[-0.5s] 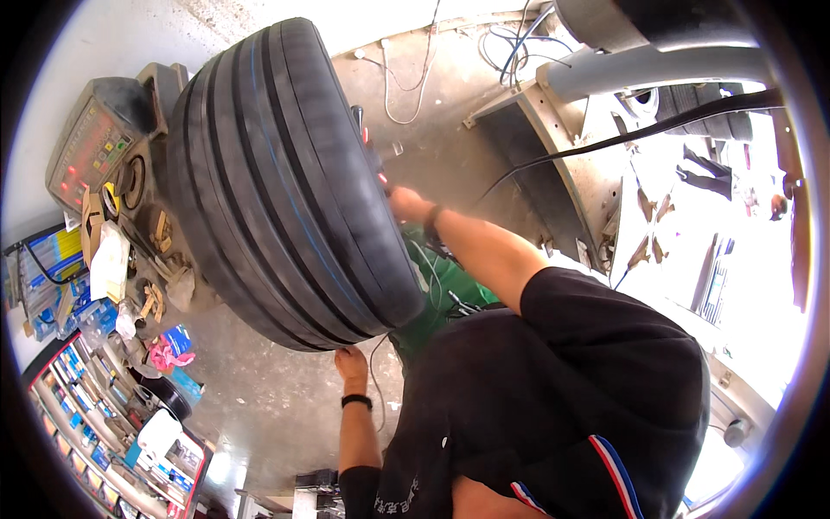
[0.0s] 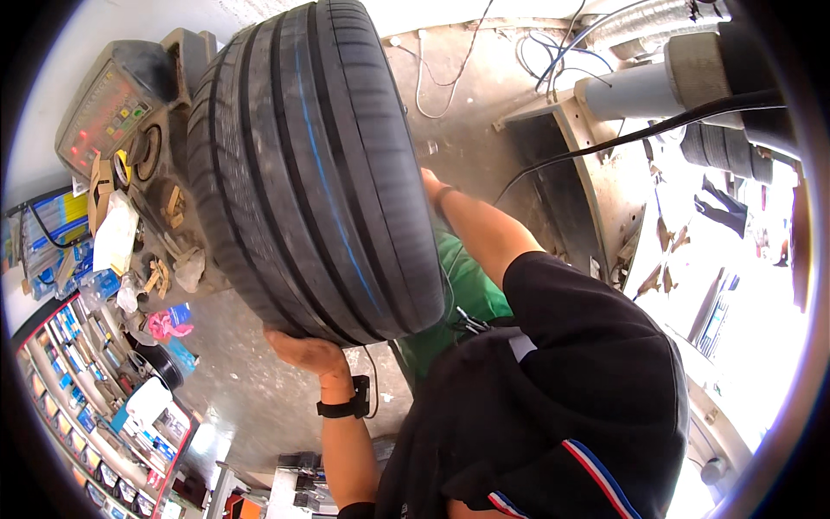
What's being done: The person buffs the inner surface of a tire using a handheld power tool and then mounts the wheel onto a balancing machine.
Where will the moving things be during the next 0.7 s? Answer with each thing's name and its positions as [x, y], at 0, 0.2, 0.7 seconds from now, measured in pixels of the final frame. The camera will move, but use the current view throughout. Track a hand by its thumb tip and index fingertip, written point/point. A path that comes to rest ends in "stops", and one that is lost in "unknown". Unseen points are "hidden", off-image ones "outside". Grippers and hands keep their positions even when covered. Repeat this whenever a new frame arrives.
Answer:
wheel with black tire with blue stripe: [315, 175] [296, 189] [303, 185]
left hand: [289, 326]/[271, 312] [296, 357]/[283, 334] [301, 358]/[301, 335]
right hand: [399, 179]/[395, 178] [380, 187]/[375, 183] [388, 183]/[383, 180]

